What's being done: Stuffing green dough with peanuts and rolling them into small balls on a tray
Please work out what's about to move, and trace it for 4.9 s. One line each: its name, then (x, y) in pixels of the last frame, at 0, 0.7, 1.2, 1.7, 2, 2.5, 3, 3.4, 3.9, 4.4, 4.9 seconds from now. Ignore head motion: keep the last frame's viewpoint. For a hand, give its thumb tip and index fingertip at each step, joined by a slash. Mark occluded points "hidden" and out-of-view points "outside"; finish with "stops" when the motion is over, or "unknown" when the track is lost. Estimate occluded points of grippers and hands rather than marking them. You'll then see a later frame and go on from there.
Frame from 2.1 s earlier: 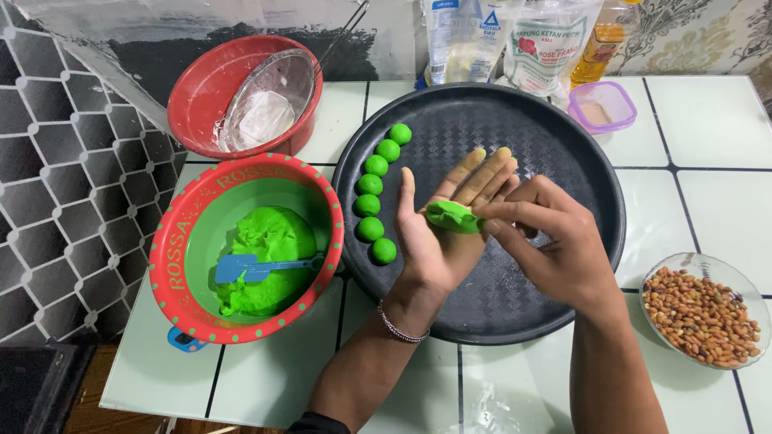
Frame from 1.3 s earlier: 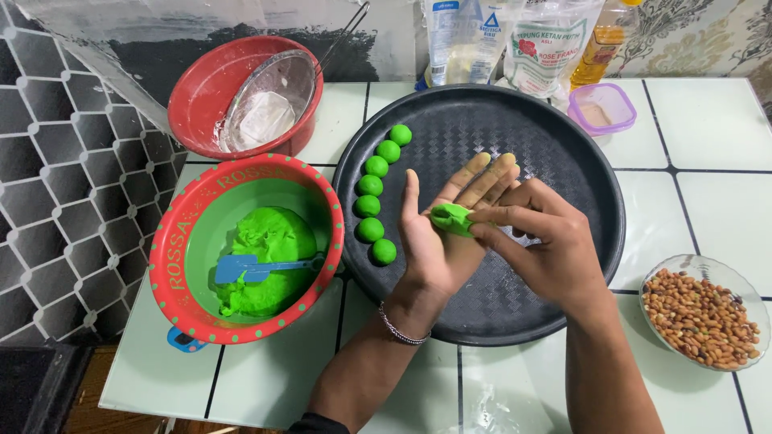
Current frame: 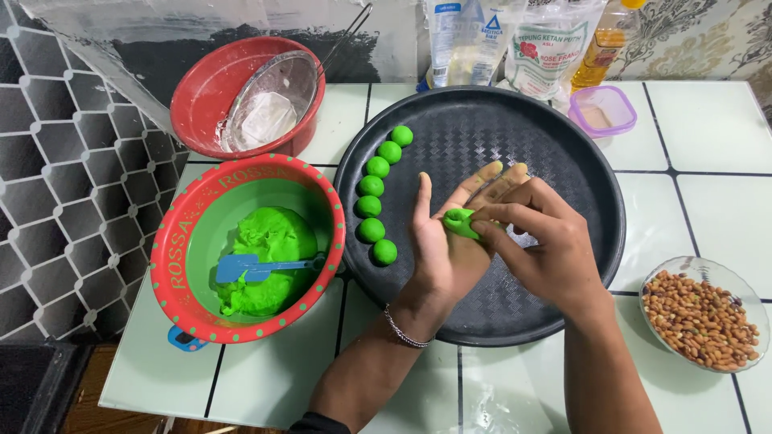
small piece of green dough: (462, 223) (471, 226) (470, 227) (474, 230) (474, 228) (481, 234) (484, 234) (489, 236) (483, 234) (483, 231) (474, 229)
left hand: (423, 171)/(499, 163) (434, 174)/(510, 170) (434, 174)/(510, 173) (434, 173)/(510, 173) (434, 174)/(511, 172) (440, 175)/(522, 177) (435, 179)/(502, 187) (442, 176)/(522, 179) (431, 181)/(505, 192) (422, 177)/(511, 174) (418, 176)/(511, 167)
right hand: (479, 226)/(479, 214) (487, 217)/(482, 215) (481, 222)/(473, 213) (476, 226)/(467, 216) (477, 222)/(471, 212) (466, 234)/(460, 218) (460, 236)/(457, 209) (466, 227)/(455, 224) (458, 237)/(457, 212) (468, 226)/(464, 219) (477, 225)/(476, 215)

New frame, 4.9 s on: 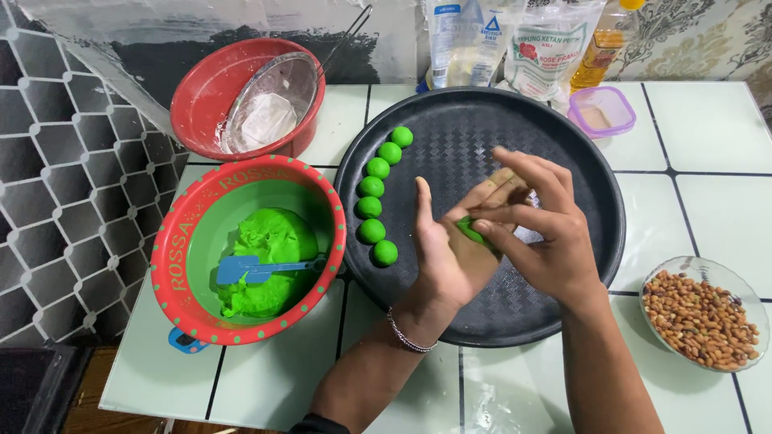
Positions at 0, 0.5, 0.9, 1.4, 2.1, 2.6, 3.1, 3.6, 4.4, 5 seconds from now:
small piece of green dough: (474, 229) (473, 225) (466, 222) (456, 217) (450, 213) (446, 212) (453, 216) (452, 217) (493, 206) (468, 224)
left hand: (419, 176)/(511, 167) (411, 174)/(500, 165) (400, 177)/(488, 163) (389, 178)/(478, 151) (376, 176)/(465, 143) (371, 175)/(461, 141) (401, 169)/(475, 152) (423, 174)/(478, 169) (415, 174)/(474, 158) (462, 177)/(507, 171)
right hand: (478, 225)/(476, 215) (483, 214)/(487, 214) (484, 215)/(490, 214) (482, 217)/(482, 208) (482, 224)/(484, 209) (480, 222)/(484, 216) (480, 222)/(481, 203) (464, 218)/(453, 205) (510, 192)/(499, 172) (476, 232)/(475, 214)

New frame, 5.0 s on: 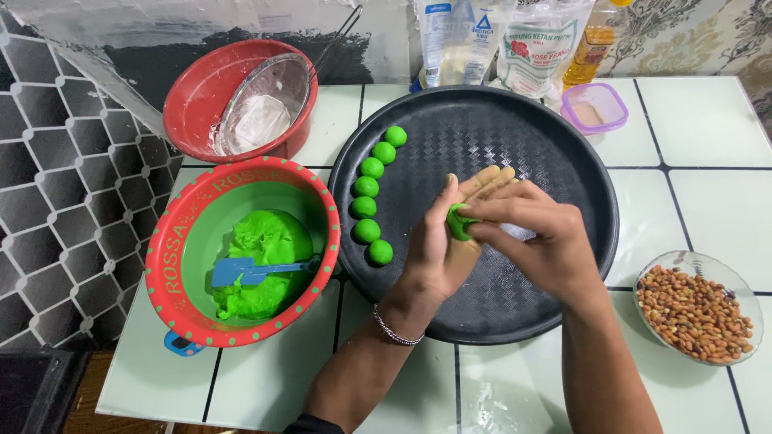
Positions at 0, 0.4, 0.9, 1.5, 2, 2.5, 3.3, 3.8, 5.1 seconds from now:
small piece of green dough: (460, 222) (460, 225) (459, 223) (467, 218) (453, 211) (451, 203) (488, 191) (482, 207) (486, 205)
left hand: (453, 176)/(498, 168) (444, 169)/(496, 163) (443, 171)/(491, 164) (456, 177)/(488, 171) (433, 177)/(454, 156) (420, 175)/(411, 130) (471, 182)/(486, 165) (472, 192)/(480, 181) (475, 194)/(485, 174)
right hand: (466, 230)/(465, 212) (471, 215)/(473, 182) (472, 217)/(482, 172) (488, 205)/(487, 155) (457, 237)/(461, 179) (451, 232)/(454, 182) (491, 197)/(497, 165) (494, 205)/(494, 189) (497, 188)/(510, 156)

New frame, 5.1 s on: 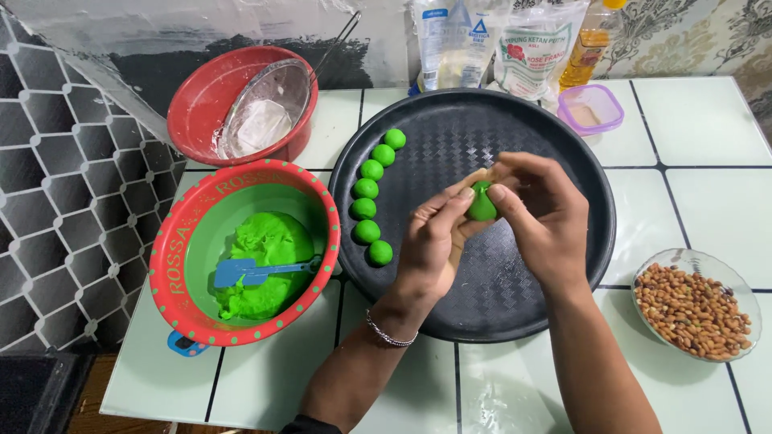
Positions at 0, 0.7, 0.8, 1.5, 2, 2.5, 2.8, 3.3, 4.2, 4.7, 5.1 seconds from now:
left hand: (470, 192)/(480, 173) (469, 192)/(454, 160) (468, 193)/(472, 165) (476, 187)/(482, 172) (465, 188)/(465, 164) (463, 186)/(475, 180) (464, 189)/(468, 174) (461, 198)/(479, 172) (462, 195)/(461, 185) (460, 188)/(475, 182) (458, 189)/(474, 175)
right hand: (491, 185)/(503, 154) (501, 182)/(520, 140) (499, 183)/(502, 168) (488, 194)/(487, 178) (484, 192)/(485, 176) (490, 190)/(492, 173) (482, 191)/(487, 172) (484, 192)/(484, 158) (475, 204)/(477, 188) (492, 191)/(485, 181) (481, 193)/(484, 168)

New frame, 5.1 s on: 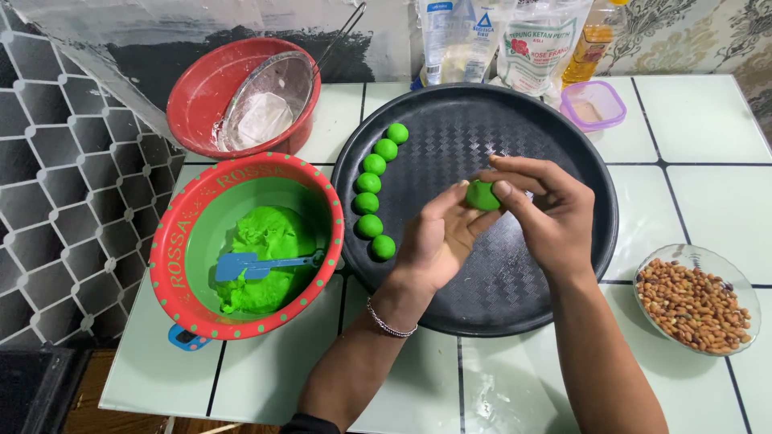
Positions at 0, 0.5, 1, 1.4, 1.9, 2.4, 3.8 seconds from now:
small piece of green dough: (484, 195) (478, 199) (481, 197) (490, 206) (480, 206) (457, 204) (460, 239)
left hand: (465, 184)/(481, 170) (460, 178)/(483, 171) (460, 182)/(475, 167) (490, 195)/(493, 180) (466, 188)/(477, 171) (451, 182)/(481, 176) (413, 171)/(490, 172)
right hand: (490, 187)/(494, 162) (488, 191)/(498, 160) (481, 195)/(498, 160) (489, 191)/(514, 135) (494, 185)/(502, 153) (501, 208)/(481, 155) (459, 271)/(438, 221)

